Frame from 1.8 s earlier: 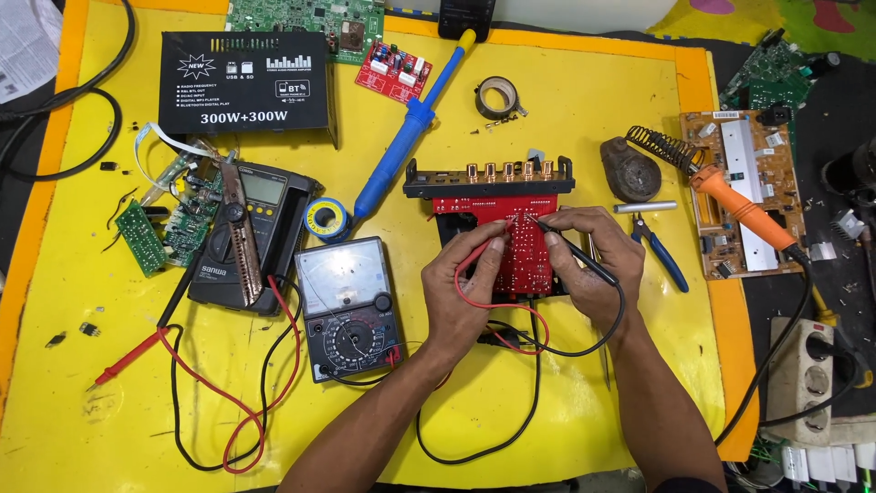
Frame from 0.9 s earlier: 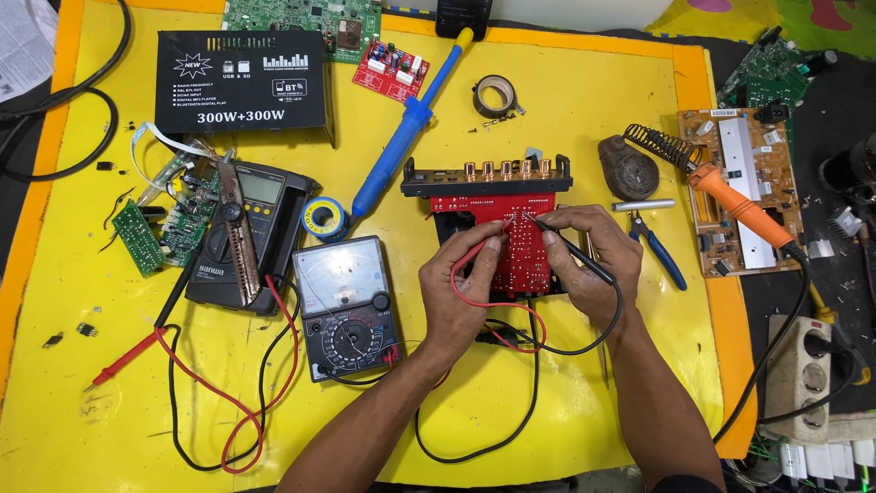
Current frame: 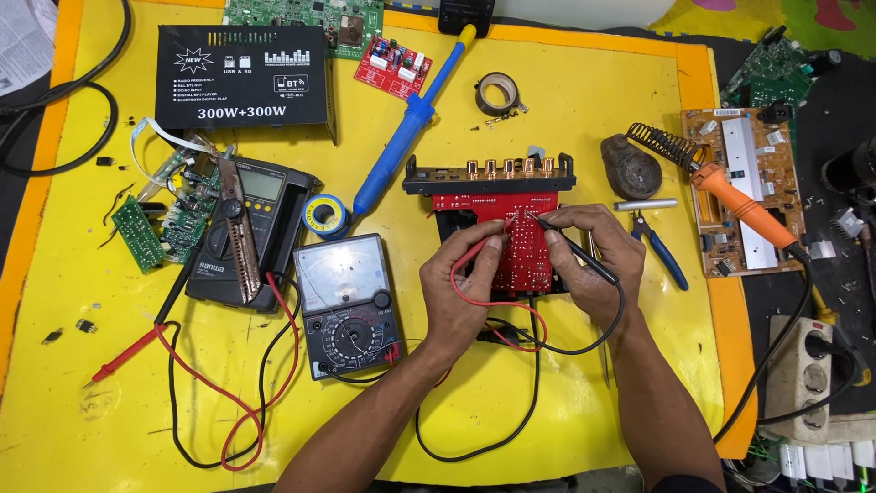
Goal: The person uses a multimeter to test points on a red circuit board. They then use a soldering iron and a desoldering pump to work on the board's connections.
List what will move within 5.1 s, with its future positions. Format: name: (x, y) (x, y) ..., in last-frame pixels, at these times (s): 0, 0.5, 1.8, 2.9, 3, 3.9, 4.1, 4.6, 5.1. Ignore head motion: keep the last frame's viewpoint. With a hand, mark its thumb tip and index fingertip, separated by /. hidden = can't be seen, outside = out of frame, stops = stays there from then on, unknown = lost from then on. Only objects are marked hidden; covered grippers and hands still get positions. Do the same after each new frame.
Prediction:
red multimeter test probe: (478, 246) (477, 246) (483, 250) (483, 249) (483, 250) (490, 262) stops
black multimeter test probe: (574, 246) (575, 247) (576, 249) (575, 249) (577, 251) (593, 267) stops
left hand: (498, 242)/(505, 224) (498, 244)/(505, 226) (503, 246)/(511, 228) (504, 244)/(511, 226) (505, 245)/(512, 227) (509, 260)/(520, 253) stops
right hand: (548, 227)/(551, 222) (548, 228)/(551, 221) (549, 230)/(553, 225) (549, 229)/(551, 224) (548, 231)/(551, 226) (554, 255)/(555, 250) stops

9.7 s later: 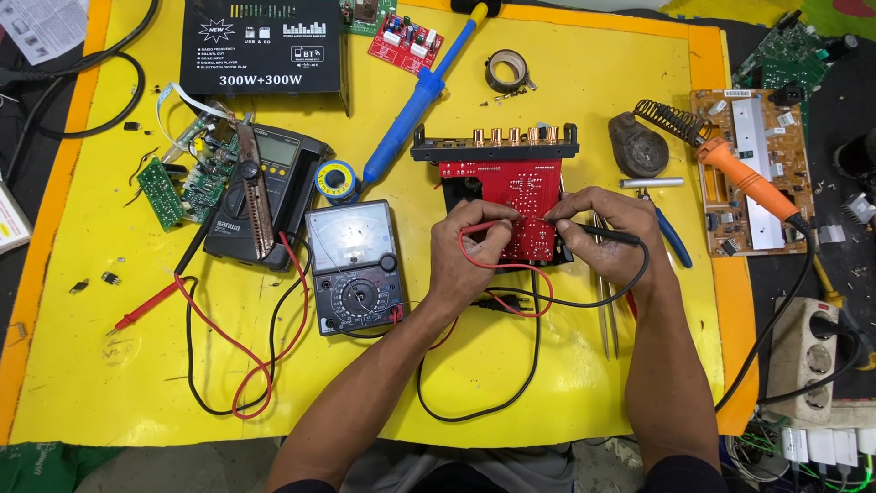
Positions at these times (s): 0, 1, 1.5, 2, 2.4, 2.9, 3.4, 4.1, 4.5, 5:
red multimeter test probe: (486, 226) (433, 267) stops
black multimeter test probe: (595, 231) (572, 275) stops
blue and yellow desoldering pump: (424, 93) (424, 93) (424, 95) (394, 55) (404, 31) (491, 291) (518, 301) stops
orange-handled soldering iron: (725, 162) (725, 162) (744, 182) (785, 207) (744, 224) (745, 219) (657, 197) (597, 197) stops
left hand: (507, 224)/(517, 212) (421, 191)/(417, 162) (393, 147)/(395, 118) (396, 114)/(388, 108) (435, 91)/(425, 78) (448, 307)/(440, 298) (475, 290)/(496, 275) (481, 284)/(495, 276) stops
right hand: (558, 222)/(556, 218) (706, 219)/(732, 186) (773, 199)/(786, 200) (810, 261)/(827, 220) (775, 261)/(778, 216) (766, 267)/(765, 224) (634, 237)/(674, 200) (541, 237)/(599, 197) stops

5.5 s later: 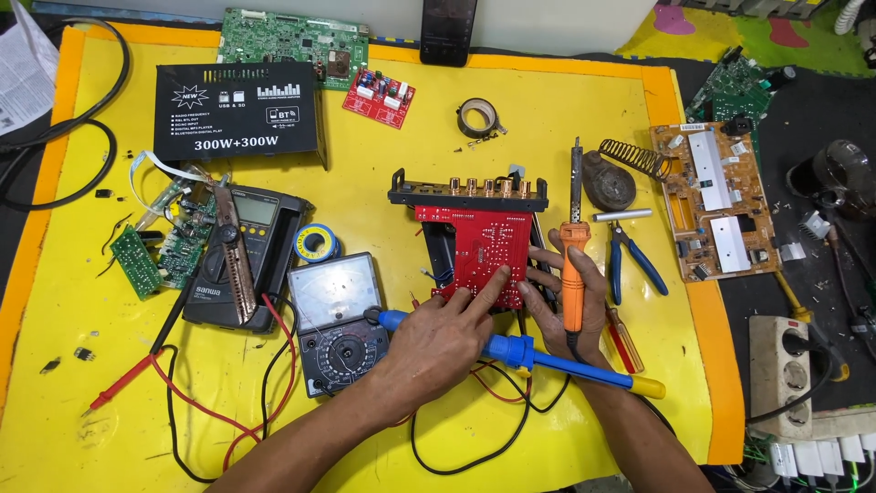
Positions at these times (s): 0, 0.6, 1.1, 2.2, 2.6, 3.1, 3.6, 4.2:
blue and yellow desoldering pump: (509, 349) (509, 351) (506, 352) (513, 388) (537, 403) (415, 222) (339, 208) (358, 213)
orange-handled soldering iron: (574, 246) (574, 248) (574, 249) (650, 301) (622, 326) (681, 246) (610, 277) (601, 272)
left hand: (469, 333)/(482, 323) (472, 332)/(484, 322) (469, 334)/(482, 323) (472, 381)/(481, 372) (500, 389)/(503, 385) (430, 299)/(442, 239) (341, 203)/(354, 174) (356, 236)/(370, 184)
right hand: (525, 284)/(575, 248) (525, 285)/(574, 250) (526, 287)/(574, 252) (677, 352)/(666, 303) (642, 381)/(635, 334) (675, 265)/(697, 239) (630, 269)/(623, 269) (620, 268)/(615, 263)

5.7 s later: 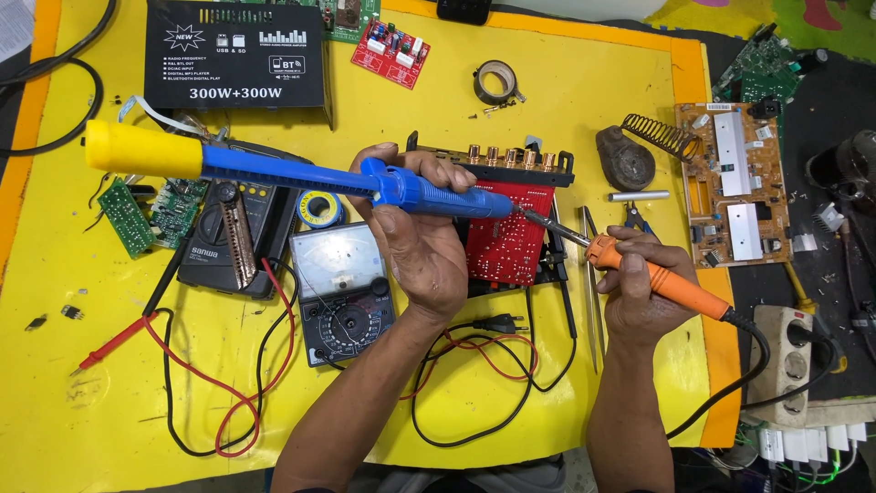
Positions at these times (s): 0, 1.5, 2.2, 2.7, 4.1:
black multimeter test probe: (564, 294) (564, 294) (564, 294) (564, 294) (586, 256)
blue and yellow desoldering pump: (381, 185) (337, 111) (378, 150) (406, 138) (399, 143)
orange-handled soldering iron: (616, 256) (815, 242) (765, 203) (718, 180) (724, 175)
left hand: (382, 209)/(394, 160) (369, 127)/(323, 74) (382, 200)/(381, 149) (413, 181)/(419, 129) (484, 217)/(486, 155)
right hand: (632, 255)/(632, 254) (859, 260)/(846, 245) (800, 198)/(791, 208) (743, 184)/(718, 182) (573, 235)/(586, 219)

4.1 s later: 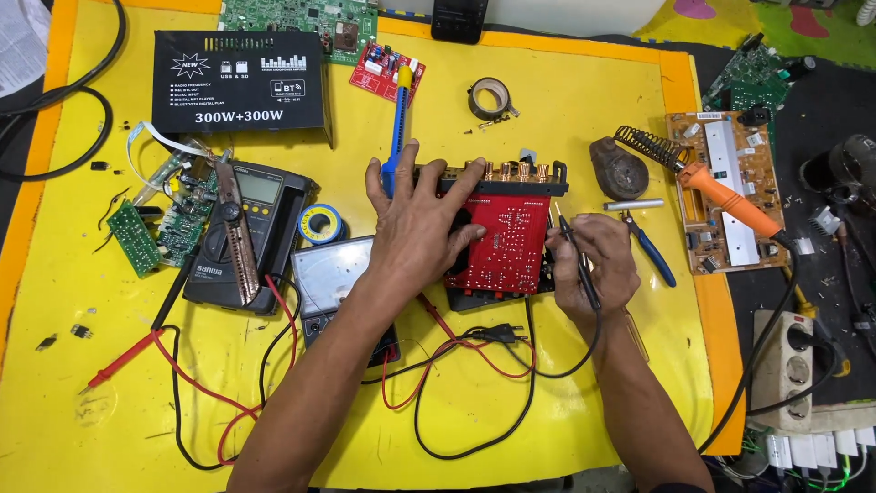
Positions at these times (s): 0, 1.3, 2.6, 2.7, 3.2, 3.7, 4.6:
black multimeter test probe: (579, 263) (562, 256) stops
right hand: (565, 243)/(578, 227) (538, 242)/(538, 231) stops

